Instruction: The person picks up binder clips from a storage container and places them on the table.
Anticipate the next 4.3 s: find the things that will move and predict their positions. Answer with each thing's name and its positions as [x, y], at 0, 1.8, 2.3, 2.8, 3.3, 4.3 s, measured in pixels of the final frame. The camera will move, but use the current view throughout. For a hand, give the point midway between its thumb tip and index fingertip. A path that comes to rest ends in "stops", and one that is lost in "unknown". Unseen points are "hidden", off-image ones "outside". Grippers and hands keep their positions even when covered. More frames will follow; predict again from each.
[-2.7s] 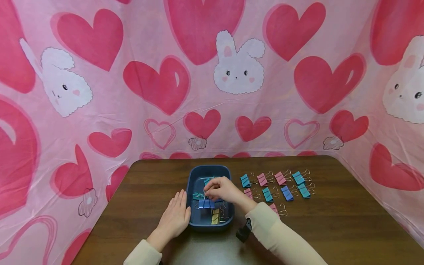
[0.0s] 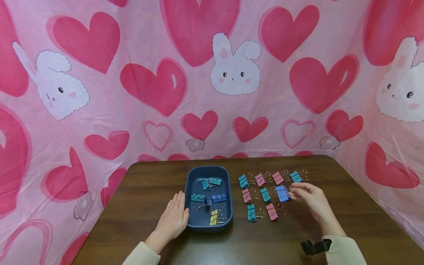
blue binder clip: [282, 194] [290, 208] stops
right hand: [294, 188] [306, 189] [292, 165] [258, 157] [231, 166] [196, 195]

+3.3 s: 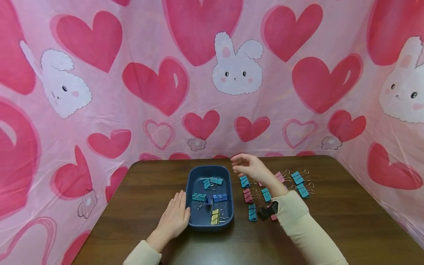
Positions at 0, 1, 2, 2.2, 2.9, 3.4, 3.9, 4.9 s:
teal binder clip: [199, 197] [199, 197] [194, 198] [195, 200] [201, 191] [211, 185] [229, 177] [273, 173]
right hand: [232, 165] [197, 194] [193, 199] [194, 199] [203, 186] [215, 178] [236, 170] [285, 166]

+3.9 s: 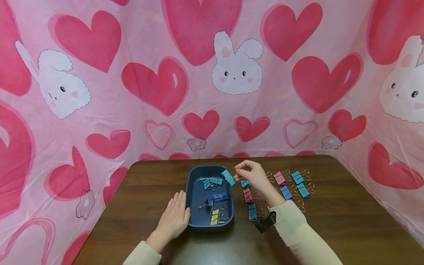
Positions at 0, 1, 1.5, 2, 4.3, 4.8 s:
teal binder clip: [229, 177] [273, 173] [297, 178] [309, 191] [312, 207] [312, 207]
right hand: [236, 171] [285, 166] [311, 173] [324, 187] [332, 190] [320, 173]

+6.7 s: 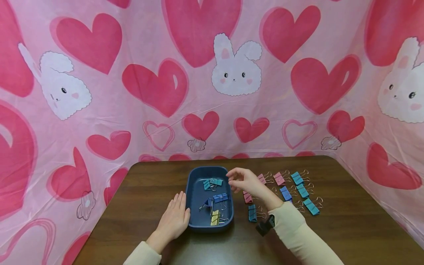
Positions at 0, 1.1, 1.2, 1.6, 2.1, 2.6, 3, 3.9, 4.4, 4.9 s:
blue binder clip: [221, 197] [217, 198] [217, 198] [216, 200] [217, 202] [223, 196] [229, 191] [256, 175] [280, 171] [301, 173]
right hand: [228, 181] [218, 200] [218, 201] [219, 201] [219, 199] [222, 189] [230, 183] [263, 168] [289, 162] [311, 164]

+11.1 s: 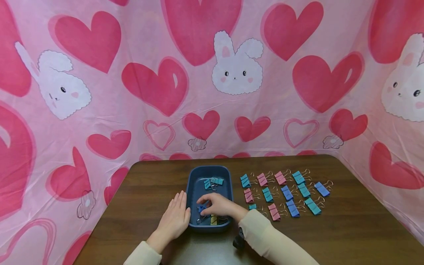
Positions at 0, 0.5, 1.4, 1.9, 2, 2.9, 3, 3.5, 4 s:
blue binder clip: [203, 209] [203, 210] [214, 197] [223, 184] [224, 183] [249, 171] [254, 169] [273, 168] [298, 170]
right hand: [198, 211] [198, 214] [209, 198] [225, 181] [227, 179] [255, 169] [260, 167] [279, 166] [304, 171]

